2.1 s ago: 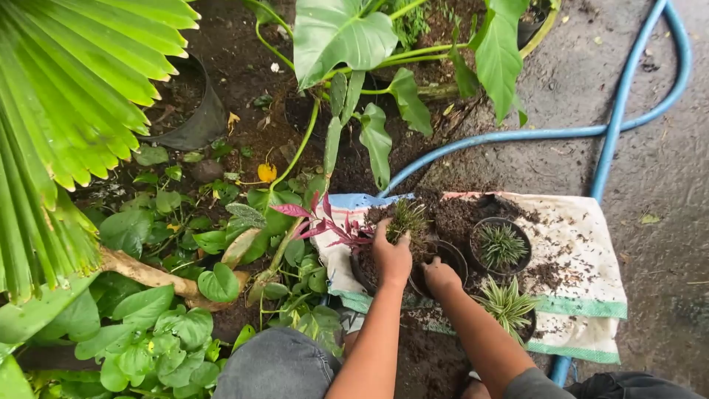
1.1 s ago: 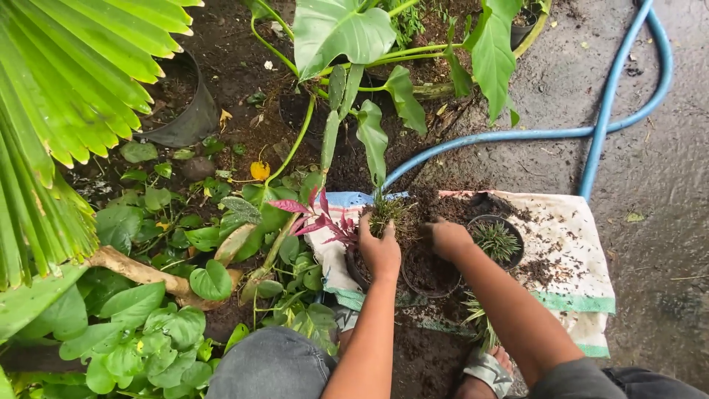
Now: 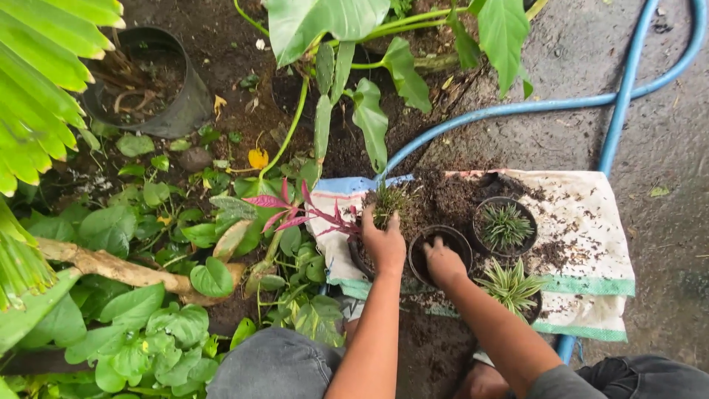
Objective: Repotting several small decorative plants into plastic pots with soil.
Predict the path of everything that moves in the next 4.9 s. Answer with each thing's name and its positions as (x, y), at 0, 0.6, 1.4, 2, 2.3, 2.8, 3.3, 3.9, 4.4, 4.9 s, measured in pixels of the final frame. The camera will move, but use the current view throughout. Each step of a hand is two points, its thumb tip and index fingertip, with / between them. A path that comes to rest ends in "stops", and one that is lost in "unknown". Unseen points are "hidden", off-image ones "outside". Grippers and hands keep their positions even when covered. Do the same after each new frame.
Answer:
small green grassy plant: (390, 204) (391, 194) (436, 236) (429, 229) (430, 225) (432, 237) (429, 234) (436, 232) (440, 237) (434, 244)
left hand: (393, 212)/(374, 204) (393, 206)/(374, 198) (427, 245)/(421, 227) (418, 253)/(419, 241) (412, 247)/(419, 242) (427, 250)/(423, 243) (422, 244)/(423, 238) (422, 250)/(431, 241) (420, 249)/(425, 238) (419, 254)/(429, 250)
right hand: (435, 259)/(429, 248) (430, 251)/(431, 243) (465, 202)/(467, 199) (439, 204)/(437, 194) (437, 206)/(446, 196) (459, 239)/(456, 211) (467, 232)/(463, 220) (448, 200)/(438, 188) (437, 207)/(434, 195) (453, 214)/(447, 199)

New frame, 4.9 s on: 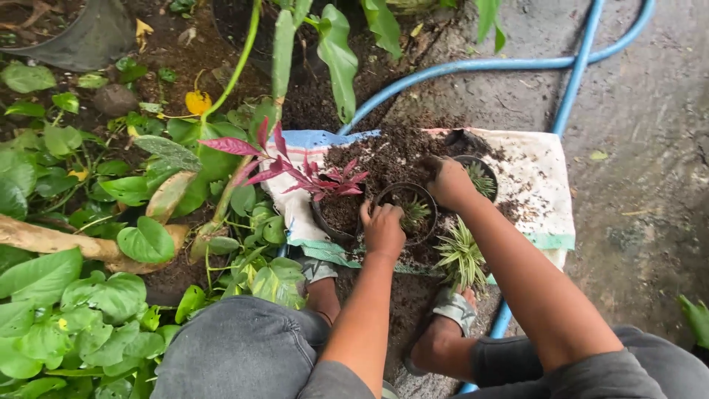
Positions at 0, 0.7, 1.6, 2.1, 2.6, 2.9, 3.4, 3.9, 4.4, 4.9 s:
left hand: (391, 222)/(401, 219) (396, 218)/(401, 212) (399, 203)/(401, 204) (412, 224)/(405, 204) (416, 234)/(418, 206) (419, 216)/(398, 205) (428, 230)/(409, 206) (416, 245)/(415, 207) (427, 239)/(416, 218) (402, 216)/(405, 207)
right hand: (427, 182)/(421, 167) (380, 181)/(383, 146) (428, 223)/(420, 213) (432, 193)/(430, 184) (382, 170)/(387, 150) (383, 174)/(394, 169) (393, 189)/(389, 182) (390, 169)/(398, 130) (365, 174)/(364, 173) (448, 182)/(446, 170)

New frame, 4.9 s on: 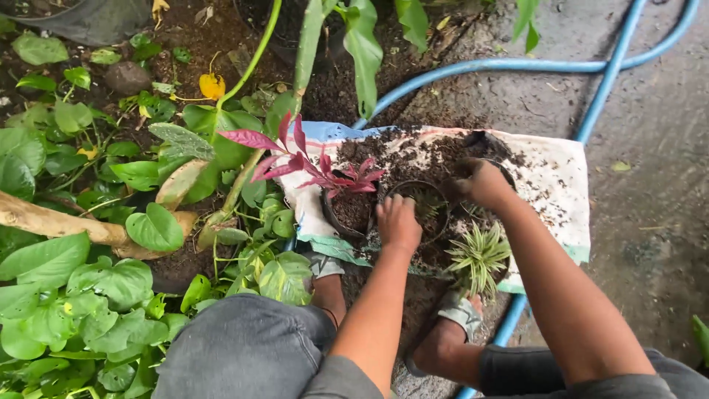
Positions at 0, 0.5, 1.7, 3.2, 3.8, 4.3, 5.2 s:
small green grassy plant: (427, 207) (427, 207) (427, 207) (427, 207) (408, 187) (399, 165) (404, 147)
round black plastic pot: (419, 212) (419, 212) (419, 212) (420, 213) (409, 195) (401, 168) (412, 151)
variegated spider plant: (479, 256) (479, 256) (479, 256) (479, 256) (479, 256) (454, 256) (398, 214)
round black plastic pot: hidden hidden hidden hidden (482, 261) (467, 268) (400, 238)
left hand: (407, 220)/(411, 211) (380, 206)/(387, 191) (414, 223)/(410, 209) (400, 204)/(402, 184) (383, 175)/(383, 172) (377, 202)/(364, 189) (386, 235)/(386, 218)
right hand: (457, 188)/(456, 175) (439, 191)/(440, 187) (441, 181)/(443, 175) (481, 203)/(481, 195) (502, 208)/(504, 199) (478, 270)/(480, 264) (431, 244)/(431, 227)

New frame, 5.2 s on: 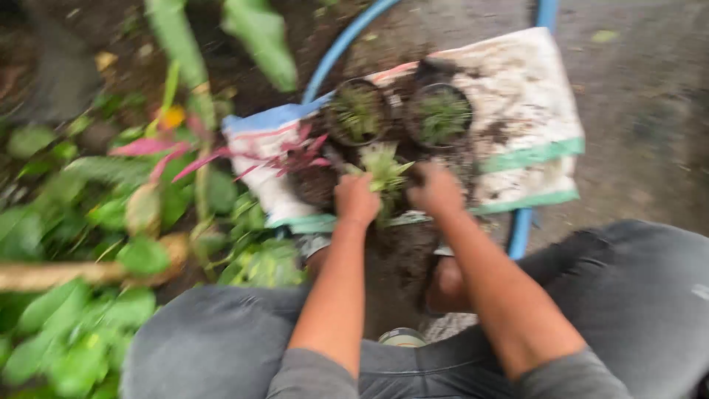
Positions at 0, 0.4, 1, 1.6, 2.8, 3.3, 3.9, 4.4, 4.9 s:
variegated spider plant: (380, 172) (377, 168) (362, 177) (372, 180) (382, 129) (348, 112) (346, 117) (330, 103) (443, 113)
round black plastic pot: (390, 195) (381, 175) (378, 183) (399, 173) (392, 175) stops
left hand: (374, 195)/(371, 180) (365, 190)/(368, 181) (363, 196)/(363, 180) (361, 195)/(362, 172) (380, 160)/(371, 144) (360, 144)/(351, 141) (357, 142)/(341, 131) (344, 123)/(326, 120) (440, 152)/(429, 134)
right hand: (415, 191)/(412, 174) (393, 187)/(394, 181) (405, 199)/(393, 167) (397, 185)/(393, 161) (384, 149)/(390, 135) (387, 199)/(392, 170) (379, 164)/(394, 176) (408, 162)/(412, 147) (477, 163)/(490, 156)

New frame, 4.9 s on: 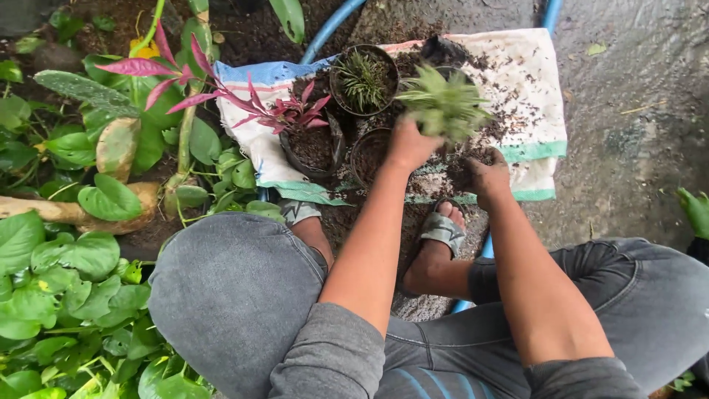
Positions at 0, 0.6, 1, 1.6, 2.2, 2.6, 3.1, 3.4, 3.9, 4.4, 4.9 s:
variegated spider plant: (444, 104) (446, 148) stops
round black plastic pot: (378, 158) (378, 158) (384, 152) (394, 146) (391, 155) (390, 157) (389, 161) (388, 158) (384, 154) (384, 149) (386, 163)
left hand: (440, 140)/(429, 122) (416, 172)/(422, 162) (375, 154)/(374, 137) (360, 146)/(362, 158) (360, 161)/(356, 154) (361, 165)/(357, 158) (367, 165)/(352, 159) (363, 159)/(359, 148) (360, 152)/(358, 151) (357, 155)/(358, 152) (356, 165)/(354, 162)
right hand: (467, 158)/(478, 153) (483, 133)/(494, 133) (482, 122)/(484, 132) (381, 173)/(387, 143) (378, 176)/(378, 153) (385, 164)/(381, 147) (416, 109)/(414, 103) (403, 134)/(392, 128) (375, 176)/(379, 154) (369, 165)/(369, 156) (377, 124)/(373, 128)

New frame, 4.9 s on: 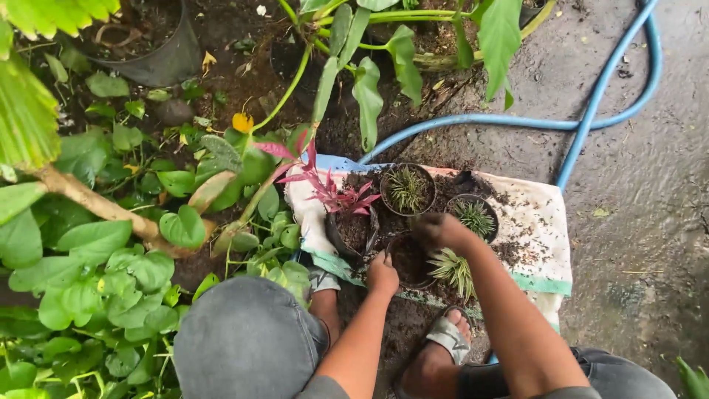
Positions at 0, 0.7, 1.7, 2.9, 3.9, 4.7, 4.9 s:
variegated spider plant: (454, 269) (460, 255) (419, 247) (417, 237) (410, 245) (421, 239) (421, 234)
left hand: (387, 255)/(384, 252) (465, 267)/(464, 260) (413, 255)/(425, 248) (413, 250)/(419, 241) (407, 261)/(412, 257) (422, 242)/(421, 236) (422, 242)/(422, 239)
right hand: (416, 228)/(411, 229) (477, 231)/(484, 219) (437, 292)/(463, 266) (441, 263)/(443, 251) (434, 246)/(433, 218) (452, 259)/(451, 250) (444, 269)/(434, 261)

